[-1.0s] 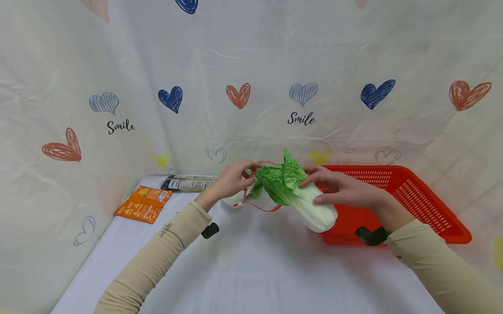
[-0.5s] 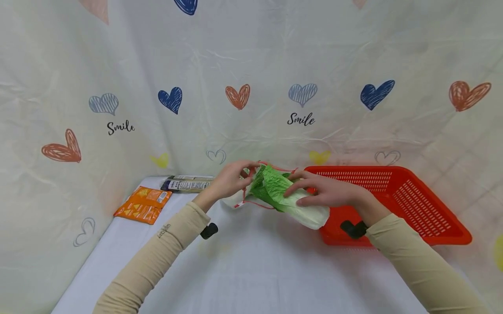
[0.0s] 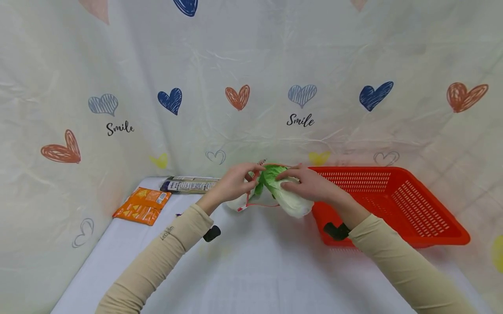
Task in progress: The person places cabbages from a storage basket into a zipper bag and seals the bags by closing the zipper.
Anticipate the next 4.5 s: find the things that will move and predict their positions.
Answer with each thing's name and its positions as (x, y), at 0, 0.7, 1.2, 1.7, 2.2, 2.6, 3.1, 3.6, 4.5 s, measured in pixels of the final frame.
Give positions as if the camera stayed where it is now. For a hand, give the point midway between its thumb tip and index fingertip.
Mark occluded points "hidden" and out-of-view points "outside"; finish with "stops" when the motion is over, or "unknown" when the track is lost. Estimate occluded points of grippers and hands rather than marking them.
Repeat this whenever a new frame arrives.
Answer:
green and white napa cabbage: (286, 191) (269, 187) (272, 181) (266, 182) (265, 184) (265, 183) (276, 187) (275, 187) (269, 167)
clear zipper bag with red seal: (251, 192) (253, 188) (255, 191) (260, 187) (260, 187) (261, 182) (273, 189) (272, 185) (271, 169)
green and white napa cabbage: (239, 200) (239, 200) (245, 202) (243, 202) (242, 202) (254, 202) (272, 210) (270, 206) (267, 189)
left hand: (267, 177) (266, 165) (271, 175) (263, 168) (262, 169) (256, 155) (242, 183) (238, 180) unknown
right hand: (286, 186) (274, 199) (272, 186) (291, 170) (299, 169) (304, 157) (311, 149) (317, 149) (328, 142)

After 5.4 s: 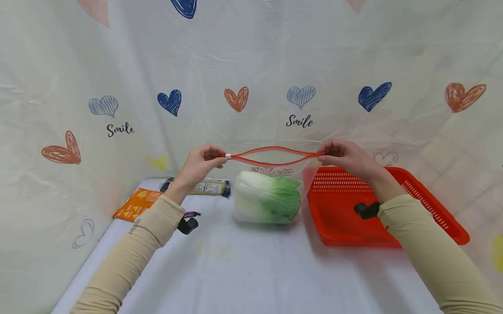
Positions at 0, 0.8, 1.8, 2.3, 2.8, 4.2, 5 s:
green and white napa cabbage: (269, 188) (267, 188) (268, 189) (267, 190) (265, 190) (259, 190) (264, 170)
clear zipper bag with red seal: (269, 187) (267, 187) (268, 189) (267, 191) (265, 191) (259, 191) (264, 173)
green and white napa cabbage: (265, 208) (264, 209) (265, 211) (264, 212) (262, 210) (257, 211) (263, 190)
left hand: (233, 157) (231, 159) (234, 160) (230, 163) (221, 165) (214, 165) (219, 150)
right hand: (326, 157) (281, 144) (238, 162) (250, 163) (288, 163) (314, 162) (319, 146)

